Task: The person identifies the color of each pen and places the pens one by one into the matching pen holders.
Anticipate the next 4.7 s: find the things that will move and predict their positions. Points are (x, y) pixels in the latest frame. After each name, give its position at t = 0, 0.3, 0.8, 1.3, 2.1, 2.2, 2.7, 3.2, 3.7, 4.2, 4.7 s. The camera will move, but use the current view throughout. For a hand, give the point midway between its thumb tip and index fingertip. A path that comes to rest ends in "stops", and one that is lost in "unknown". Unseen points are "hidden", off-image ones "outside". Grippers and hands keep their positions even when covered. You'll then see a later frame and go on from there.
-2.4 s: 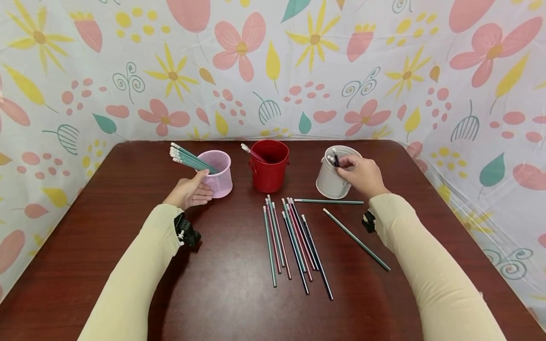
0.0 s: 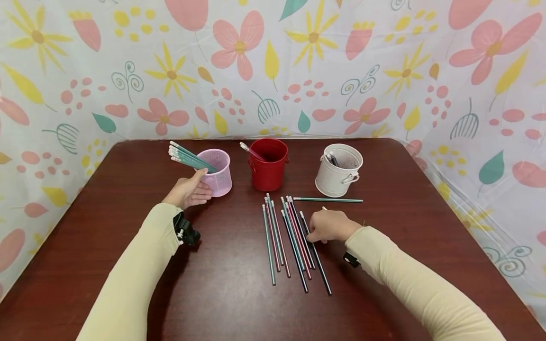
dark blue pencil: (316, 253) (316, 252) (313, 229) (307, 212) (321, 173) (328, 163) (366, 94) (388, 109) (366, 143) (352, 155) (338, 159)
right hand: (325, 240) (324, 241) (315, 218) (308, 199) (336, 156) (345, 146) (389, 80) (410, 95) (378, 127) (355, 154) (347, 162)

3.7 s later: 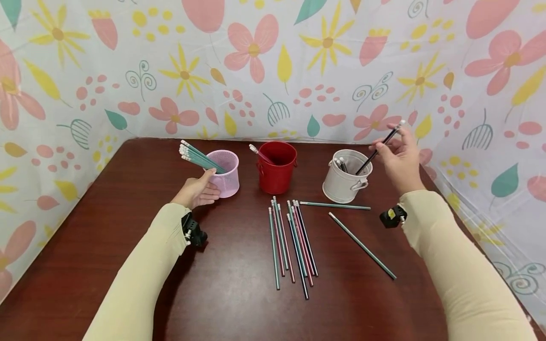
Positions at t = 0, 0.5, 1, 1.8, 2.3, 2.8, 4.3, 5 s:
dark blue pencil: (378, 150) (362, 162) (348, 165) hidden hidden hidden hidden hidden
green pencil: (363, 245) (363, 245) (363, 245) (363, 245) (363, 245) (361, 246) (287, 153) (235, 147)
right hand: (390, 134) (365, 160) (357, 168) (357, 201) (360, 239) (359, 237) (295, 152) (244, 145)

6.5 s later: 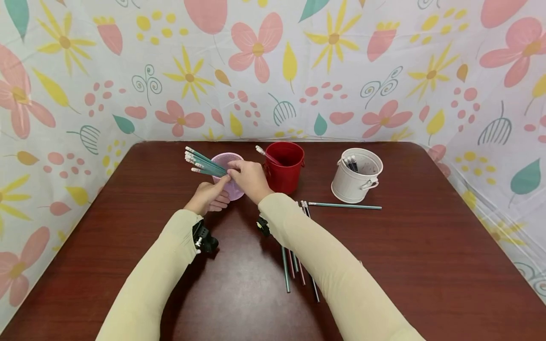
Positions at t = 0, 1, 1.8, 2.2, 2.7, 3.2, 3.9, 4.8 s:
green pencil: (210, 173) (204, 161) stops
green pencil: (345, 206) (345, 206) (330, 212) (345, 207) (326, 174) (296, 150) (238, 143) (237, 146)

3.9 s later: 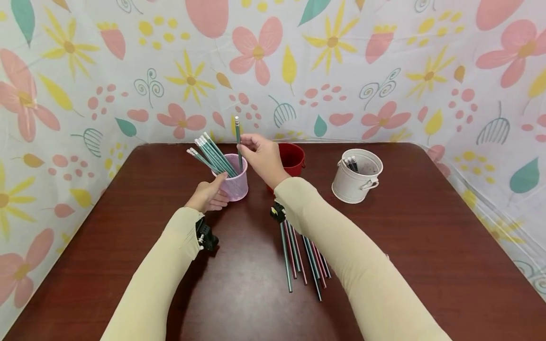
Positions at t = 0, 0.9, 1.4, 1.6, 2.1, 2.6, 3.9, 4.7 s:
dark blue pencil: (325, 262) (325, 262) (325, 262) (325, 262) (325, 262) (330, 244) (323, 213) (385, 122)
right hand: (247, 144) (248, 158) (262, 177) (284, 195) (325, 224) (327, 229) (323, 196) (396, 112)

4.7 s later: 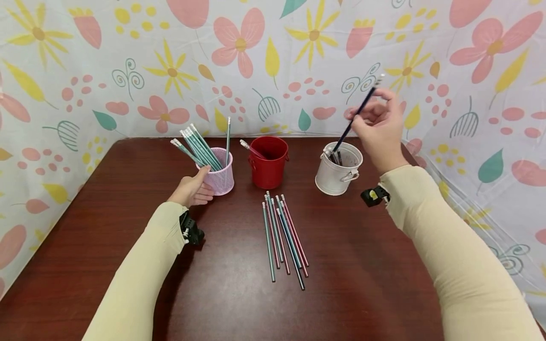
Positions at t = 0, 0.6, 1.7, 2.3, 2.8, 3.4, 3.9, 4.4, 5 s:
dark blue pencil: (357, 114) (370, 131) (334, 153) stops
red pencil: (295, 231) (295, 231) (295, 231) (295, 231) (295, 231) (295, 231) (293, 224) (283, 196) (296, 142)
right hand: (372, 105) (383, 123) (348, 159) (323, 165) (307, 221) (303, 223) (301, 218) (289, 192) (301, 142)

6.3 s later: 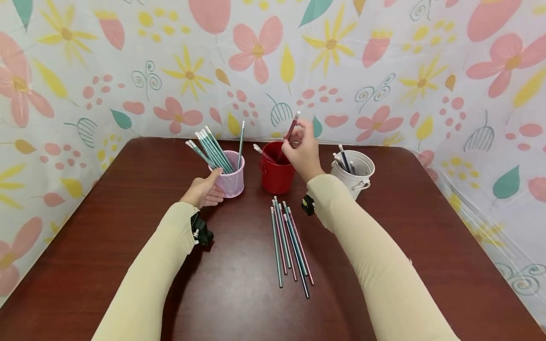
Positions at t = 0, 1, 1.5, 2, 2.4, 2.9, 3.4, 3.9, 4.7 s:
red pencil: (288, 136) (284, 157) stops
red pencil: (300, 245) (300, 245) (300, 245) (300, 245) (300, 245) (302, 246) (314, 239) (322, 222) (317, 197)
right hand: (297, 131) (291, 157) (306, 156) (309, 223) (309, 233) (309, 235) (320, 232) (325, 219) (323, 189)

